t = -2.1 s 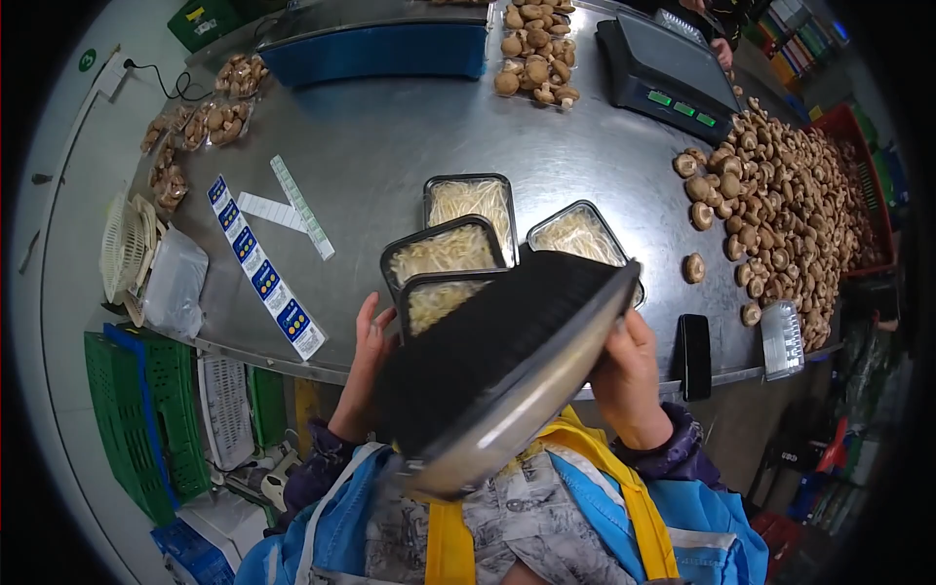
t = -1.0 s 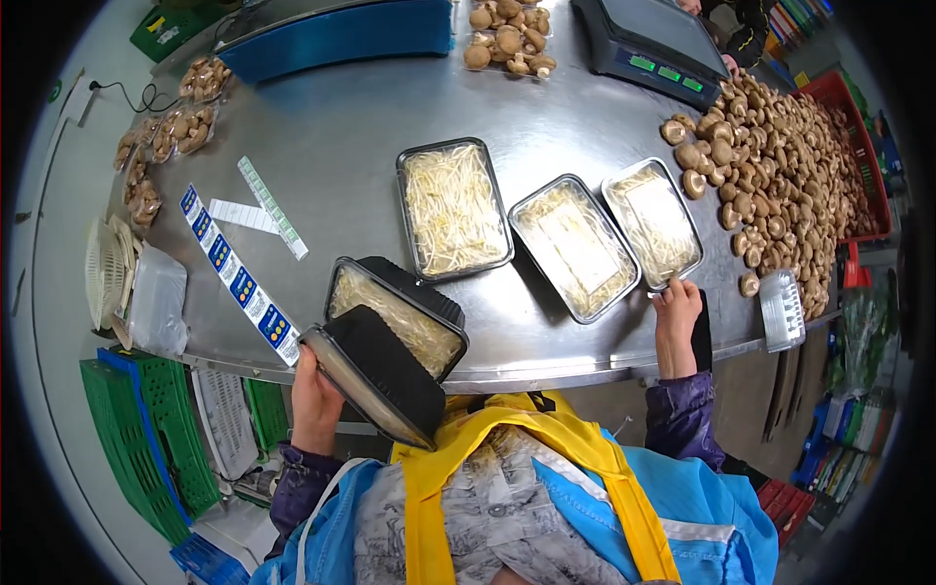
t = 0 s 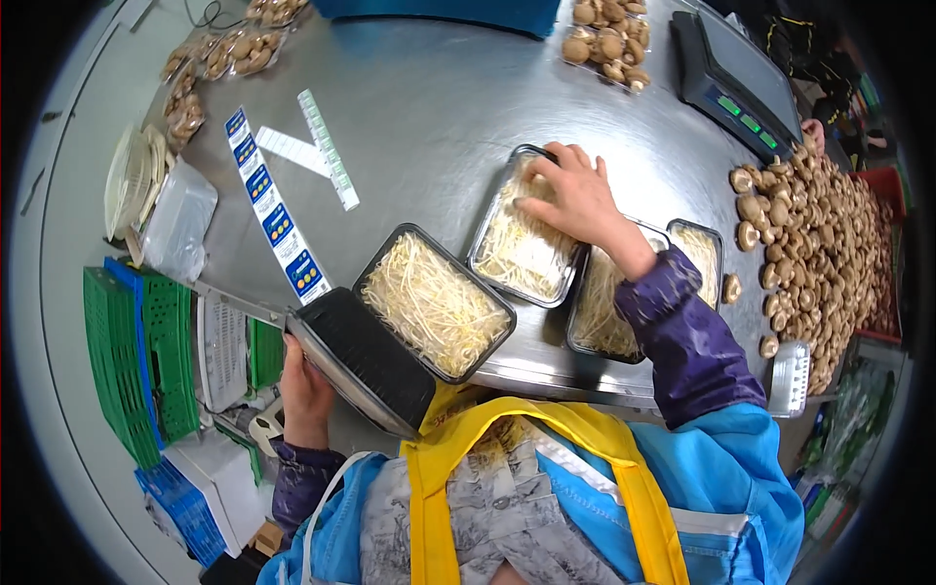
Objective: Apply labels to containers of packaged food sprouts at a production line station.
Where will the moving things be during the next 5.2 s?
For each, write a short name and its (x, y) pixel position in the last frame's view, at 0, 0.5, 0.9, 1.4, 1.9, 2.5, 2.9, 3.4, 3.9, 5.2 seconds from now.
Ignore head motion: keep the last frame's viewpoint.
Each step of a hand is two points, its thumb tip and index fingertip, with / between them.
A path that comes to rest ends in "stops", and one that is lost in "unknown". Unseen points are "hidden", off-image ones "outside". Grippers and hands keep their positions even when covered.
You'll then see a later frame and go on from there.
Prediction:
black tray of bean sprouts: (529, 227) (576, 242) stops
black tray of bean sprouts: (434, 301) (423, 263) (459, 206) (485, 247) (470, 250) stops
black tray of bean sprouts: (361, 361) (342, 357) (330, 260) (374, 245) stops
backing strip of blue labels: (269, 208) (269, 208) (269, 208) (269, 208) (262, 223) (290, 335) (257, 353) (266, 319) (260, 319) (283, 380)
blue and white product label: hidden hidden hidden hidden hidden (336, 371) (313, 397) (330, 397) (311, 399) (352, 247)
left hand: (289, 334)/(309, 318) (272, 334)/(289, 317) (282, 219)/(301, 214) (341, 200)/(347, 205) (310, 258)/(294, 255) (282, 348)/(268, 314) (300, 359)/(312, 334) (305, 357)/(339, 349) (310, 380)/(328, 367) (322, 395)/(275, 332)
right hand: (515, 213)/(523, 170) (429, 183)/(438, 179) (505, 142)/(502, 138) (528, 184)/(522, 179) (508, 178)/(500, 169) (366, 376)/(356, 368) (330, 383)/(325, 353) (347, 376)/(328, 362) (334, 396)/(326, 383) (341, 385)/(366, 387)

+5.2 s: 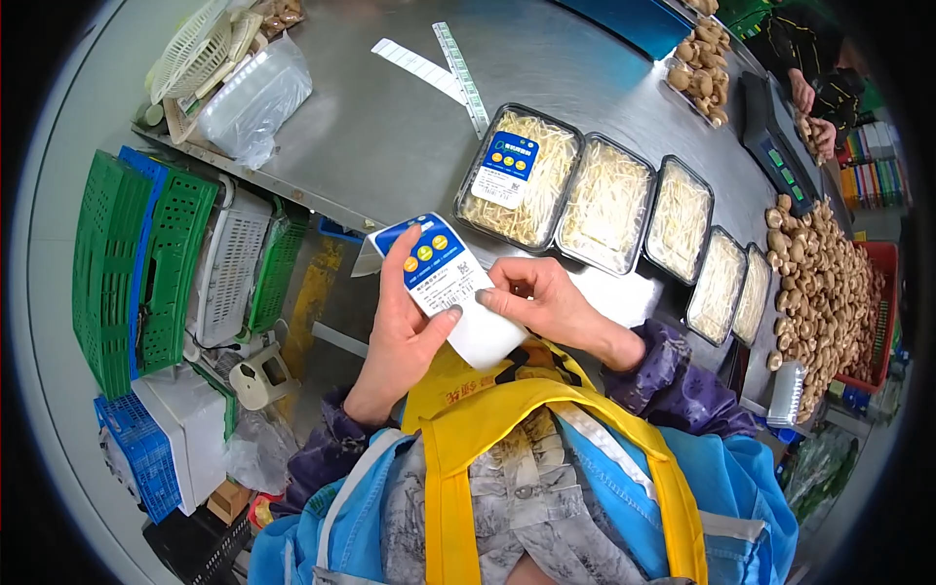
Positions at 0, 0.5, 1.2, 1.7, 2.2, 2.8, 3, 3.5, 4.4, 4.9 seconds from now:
backing strip of blue labels: (439, 278) (442, 294) (447, 295) (469, 310) (492, 291) (447, 300) (403, 315) (405, 334) (530, 358) (546, 386)
blue and white product label: (439, 266) (440, 270) (437, 286) (463, 309) (489, 309) (594, 244) (638, 216) (604, 204) (601, 194) (601, 194)
blue and white product label: hidden hidden hidden hidden hidden hidden hidden hidden (509, 343) (560, 391)
left hand: (456, 314)/(415, 228) (447, 312)/(428, 235) (424, 277)/(411, 232) (466, 336)/(480, 306) (492, 310)/(506, 305) (426, 312)/(431, 294) (352, 293)/(360, 277) (384, 324)/(362, 283) (508, 365)/(479, 301) (532, 363)/(542, 336)
right hand: (480, 305)/(504, 312) (477, 312)/(489, 318) (485, 318)/(488, 297) (472, 326)/(470, 304) (500, 332)/(501, 310) (494, 327)/(496, 307) (666, 204)/(681, 186) (614, 183)/(616, 163) (553, 366)/(542, 326) (576, 389)/(589, 355)

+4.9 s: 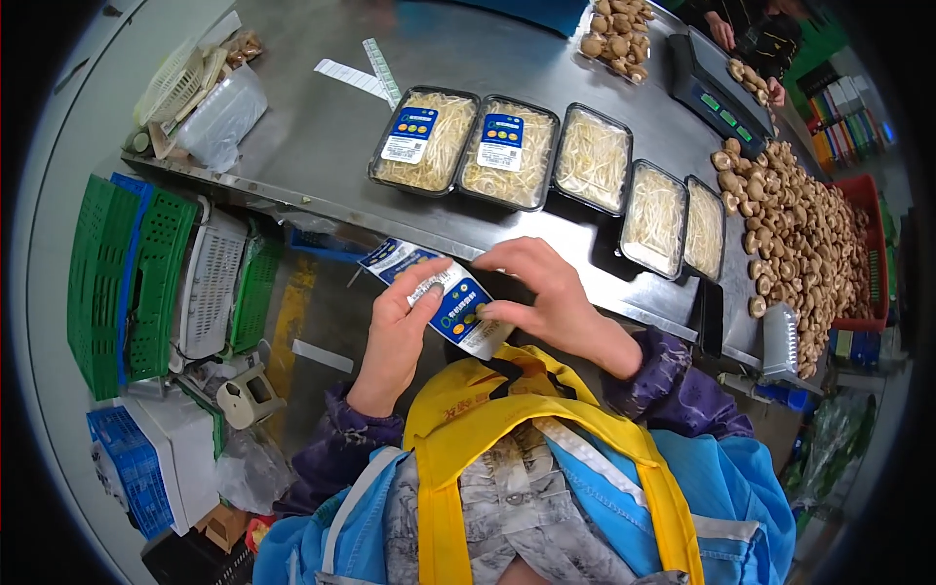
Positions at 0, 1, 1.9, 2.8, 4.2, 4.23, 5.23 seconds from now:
backing strip of blue labels: (436, 292) (477, 321) (504, 259) (608, 286) (617, 262) (594, 273) (600, 257)
blue and white product label: (468, 314) (593, 197) (591, 153) stops
blue and white product label: hidden hidden (516, 282) (613, 297) (666, 258) (672, 244) (650, 211)
blue and white product label: hidden hidden (499, 190) hidden hidden hidden (624, 228)
left hand: (438, 289)/(448, 266) (443, 296)/(453, 286) (509, 278)/(484, 218) (597, 254)/(604, 265) (584, 227)/(595, 241) (571, 231)/(580, 238) (604, 287)/(591, 212)
right hand: (485, 311)/(486, 266) (611, 172)/(623, 164) (542, 309)/(528, 306) (614, 290)/(624, 269) (656, 262)/(665, 254) (679, 244)/(687, 238) (613, 275)/(599, 267)

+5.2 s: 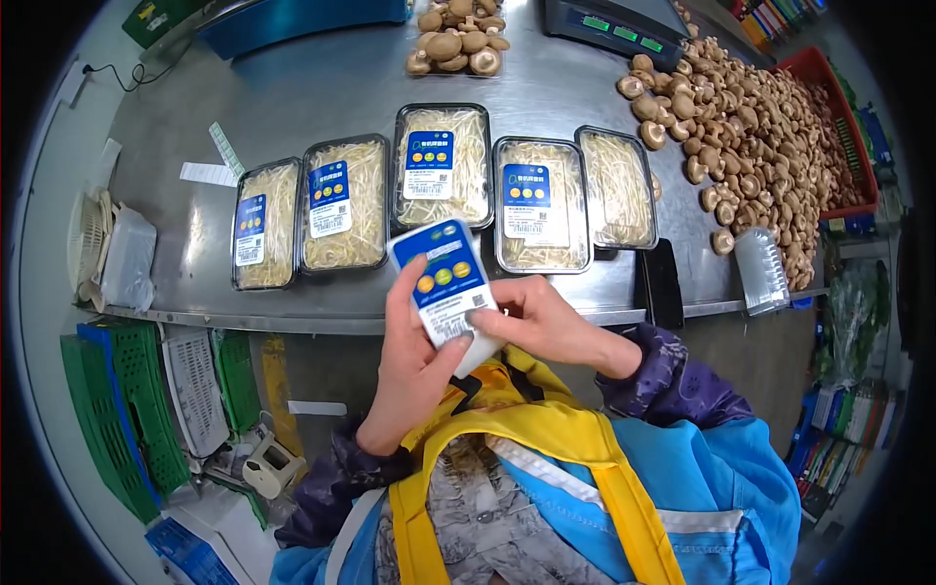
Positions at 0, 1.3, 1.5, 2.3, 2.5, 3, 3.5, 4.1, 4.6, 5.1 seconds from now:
backing strip of blue labels: (453, 304) (492, 378) (512, 372) (531, 352) (522, 345) (469, 370) (317, 381) hidden hidden hidden
blue and white product label: (446, 281) (487, 303) (506, 267) (622, 186) (612, 186) stops
left hand: (465, 340)/(422, 258) (482, 366)/(485, 305) (500, 345)/(503, 292) (509, 343)/(518, 308) (502, 345)/(513, 313) (447, 374)/(462, 354) (308, 416)/(287, 396) (261, 401)/(253, 388) (235, 370)/(229, 352) (227, 395)/(219, 378)
right hand: (475, 319)/(465, 308) (512, 322)/(505, 313) (517, 313)/(521, 300) (626, 194)/(623, 204) (619, 192)/(621, 198) (590, 198)/(609, 184) (584, 117)/(592, 118) (235, 190)/(233, 182) (230, 189)/(234, 188) (226, 191)/(229, 191)

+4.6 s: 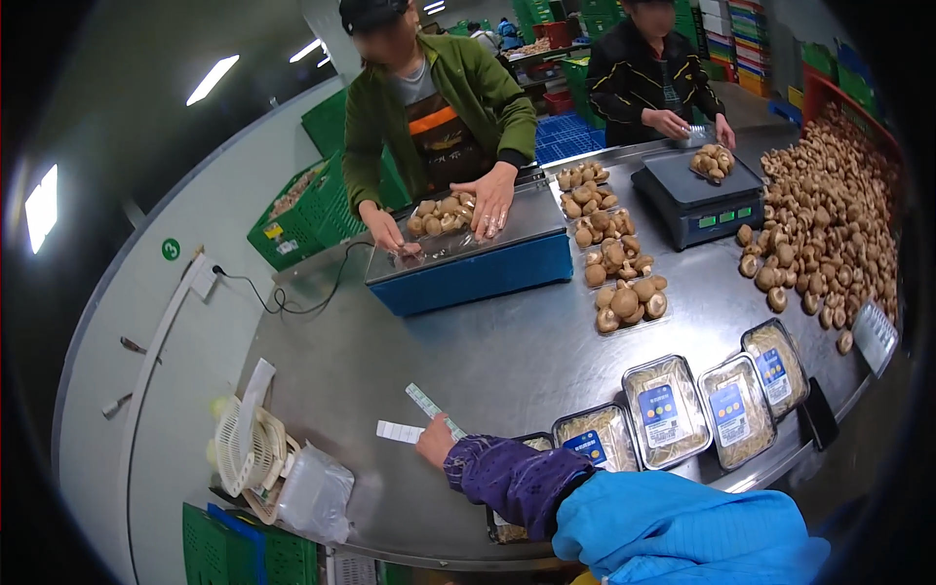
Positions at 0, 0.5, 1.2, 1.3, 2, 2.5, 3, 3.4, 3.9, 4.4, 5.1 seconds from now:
strip of green QR stickers: (433, 411) (435, 412) (434, 417) (428, 411) (587, 446) (697, 480) (737, 454) (719, 477) (728, 526) (730, 522) (768, 479)
white paper strip: (402, 433) (402, 433) (397, 442) (388, 445) (436, 434) stops
left hand: outside/(453, 584) outside outside outside (555, 551)/(563, 529) (685, 506)/(685, 489) (717, 459)/(714, 440) (710, 471)/(703, 447) (718, 525)/(721, 513) (714, 514)/(715, 504) (742, 488)/(740, 452)
right hand: (433, 444)/(435, 443) (427, 446)/(429, 444) (416, 454)/(418, 452) (407, 450)/(409, 449) (596, 446)/(600, 448) (704, 468)/(697, 467) (740, 466)/(731, 446) (721, 509)/(719, 501) (745, 466)/(734, 454) (735, 500)/(742, 485) (782, 442)/(785, 439)

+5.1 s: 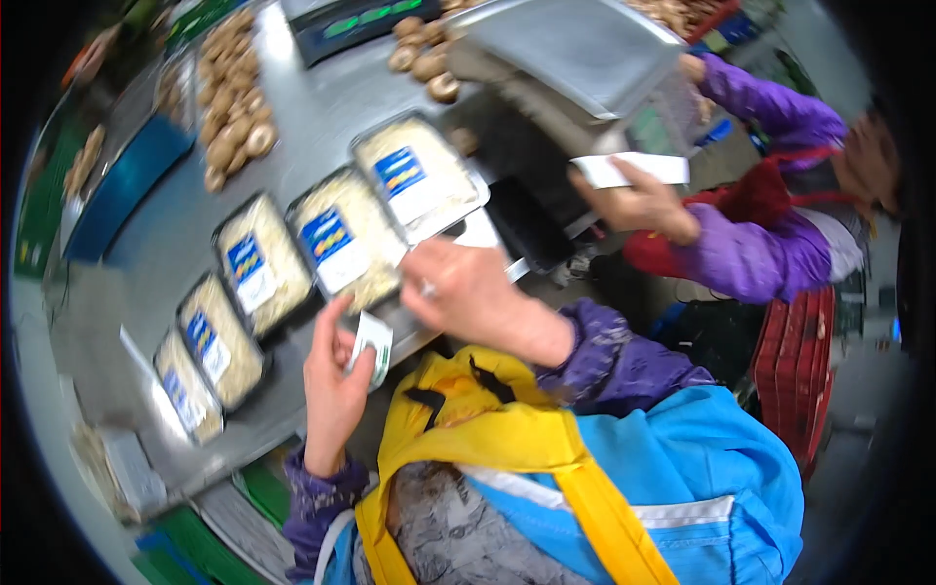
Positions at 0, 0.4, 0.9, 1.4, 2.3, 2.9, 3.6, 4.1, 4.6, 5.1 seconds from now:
strip of green QR stickers: (371, 348) (407, 352) (417, 351) (396, 340) (373, 348) (358, 346) (354, 334) (364, 342) (307, 375) (264, 358)
small green QR sticker: (429, 290) (379, 299) (436, 256) (441, 161) (433, 164) stops
small green QR sticker: hidden hidden hidden hidden hidden (354, 314) (374, 229) hidden hidden hidden
small green QR sticker: hidden hidden hidden hidden hidden hidden hidden (333, 323) (293, 253) (298, 243)
left hand: (369, 350)/(349, 302) (402, 341)/(390, 290) (411, 347)/(385, 289) (389, 332)/(394, 305) (360, 319)/(381, 304) (332, 311)/(363, 298) (333, 318)/(322, 296) (312, 314)/(340, 300) (282, 352)/(268, 327) (236, 351)/(240, 326)
right hand: (410, 283)/(412, 278) (396, 304)/(408, 293) (434, 246)/(441, 259) (447, 160)/(457, 162) (378, 321)/(378, 306) (365, 313)/(364, 300) (372, 219)/(381, 210) (343, 320)/(332, 302) (292, 250)/(304, 244) (296, 240)/(304, 229)

